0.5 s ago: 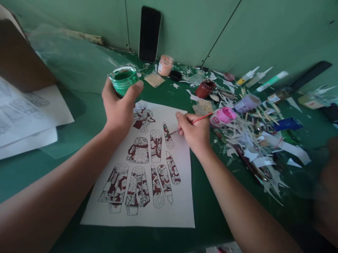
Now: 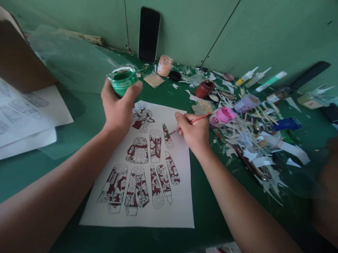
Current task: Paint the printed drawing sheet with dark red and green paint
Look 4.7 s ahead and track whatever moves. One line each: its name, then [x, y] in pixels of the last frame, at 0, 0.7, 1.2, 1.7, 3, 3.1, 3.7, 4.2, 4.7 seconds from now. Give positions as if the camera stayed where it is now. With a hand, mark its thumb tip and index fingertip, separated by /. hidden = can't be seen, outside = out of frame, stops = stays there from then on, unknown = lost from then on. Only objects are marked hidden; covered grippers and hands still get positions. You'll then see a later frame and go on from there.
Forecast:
green paint jar: [124, 82] [123, 81] [135, 88] [166, 116] [136, 88] [134, 87] [133, 86] [133, 86] [137, 89]
thin red paintbrush: [191, 123] [191, 122] [197, 122] [208, 125] [190, 120] [189, 121] [190, 120] [190, 120] [197, 119]
left hand: [141, 85]/[129, 82] [139, 85]/[129, 83] [156, 95]/[141, 81] [170, 127]/[177, 100] [156, 95]/[140, 73] [154, 93]/[138, 75] [150, 92]/[138, 81] [151, 91]/[137, 81] [155, 98]/[141, 77]
right hand: [176, 113]/[179, 130] [176, 113]/[179, 130] [190, 105]/[189, 123] [195, 108]/[188, 123] [177, 109]/[179, 124] [176, 109]/[178, 124] [176, 110]/[178, 124] [176, 110]/[179, 124] [193, 101]/[190, 119]

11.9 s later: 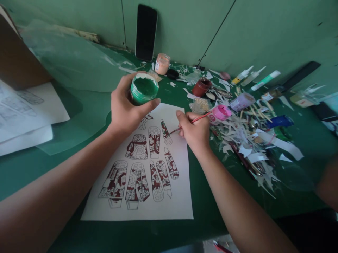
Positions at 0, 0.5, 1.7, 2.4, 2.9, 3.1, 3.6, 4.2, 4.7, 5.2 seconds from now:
green paint jar: [144, 89] [144, 89] [144, 90] [144, 90] [144, 89] [147, 93] [164, 112] [158, 104] [151, 96] [150, 96]
thin red paintbrush: [191, 123] [191, 122] [190, 122] [190, 123] [190, 123] [196, 120] [201, 121] [210, 121] [189, 125] [186, 124]
left hand: [159, 100]/[148, 76] [159, 102]/[148, 76] [157, 100]/[148, 77] [157, 100]/[148, 77] [157, 100]/[148, 77] [159, 104]/[153, 79] [163, 121]/[173, 95] [165, 115]/[164, 88] [161, 109]/[155, 81] [160, 107]/[155, 81]
right hand: [177, 111]/[181, 128] [178, 113]/[182, 129] [177, 113]/[183, 130] [176, 114]/[183, 132] [177, 115]/[184, 132] [185, 106]/[188, 126] [189, 106]/[179, 118] [209, 99]/[195, 117] [172, 113]/[178, 132] [168, 115]/[177, 133]

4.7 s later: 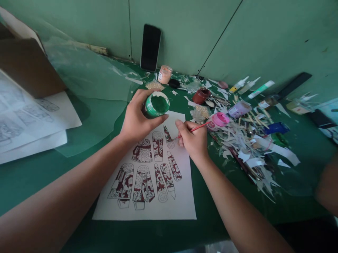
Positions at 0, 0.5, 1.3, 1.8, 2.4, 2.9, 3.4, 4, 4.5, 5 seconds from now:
green paint jar: [157, 105] [156, 105] [156, 105] [155, 106] [155, 106] [156, 105] [156, 105] [159, 109] [165, 118] [161, 111]
thin red paintbrush: [191, 131] [188, 130] [189, 130] [189, 132] [189, 132] [190, 131] [188, 131] [209, 126] [199, 131] [204, 131]
left hand: [165, 116]/[161, 93] [165, 115]/[161, 92] [165, 114]/[159, 92] [164, 115]/[159, 92] [164, 115]/[159, 92] [164, 115]/[160, 91] [164, 115]/[160, 91] [166, 119]/[164, 96] [165, 127]/[174, 105] [164, 120]/[166, 97]
right hand: [175, 120]/[181, 137] [172, 122]/[180, 138] [173, 121]/[181, 138] [173, 123]/[181, 140] [173, 123]/[180, 140] [175, 121]/[182, 139] [174, 122]/[181, 139] [202, 109]/[197, 127] [193, 118]/[182, 125] [201, 117]/[189, 126]

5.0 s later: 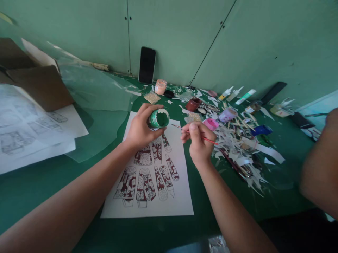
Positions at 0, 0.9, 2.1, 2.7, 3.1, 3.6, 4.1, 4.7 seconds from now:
green paint jar: [159, 119] [150, 112] [148, 109] [161, 123] [156, 118] [151, 112] stops
thin red paintbrush: [195, 135] [185, 132] [182, 133] [189, 133] [190, 133] [183, 133] stops
left hand: [162, 126]/[163, 107] [157, 119]/[151, 104] [157, 117]/[147, 99] [159, 129]/[167, 112] [161, 123]/[160, 106] [159, 119]/[153, 103] stops
right hand: [192, 123]/[184, 131] [175, 121]/[176, 135] [169, 123]/[172, 137] [186, 122]/[175, 128] [185, 119]/[180, 132] [172, 123]/[174, 136] [171, 124]/[174, 136] [173, 121]/[175, 136]

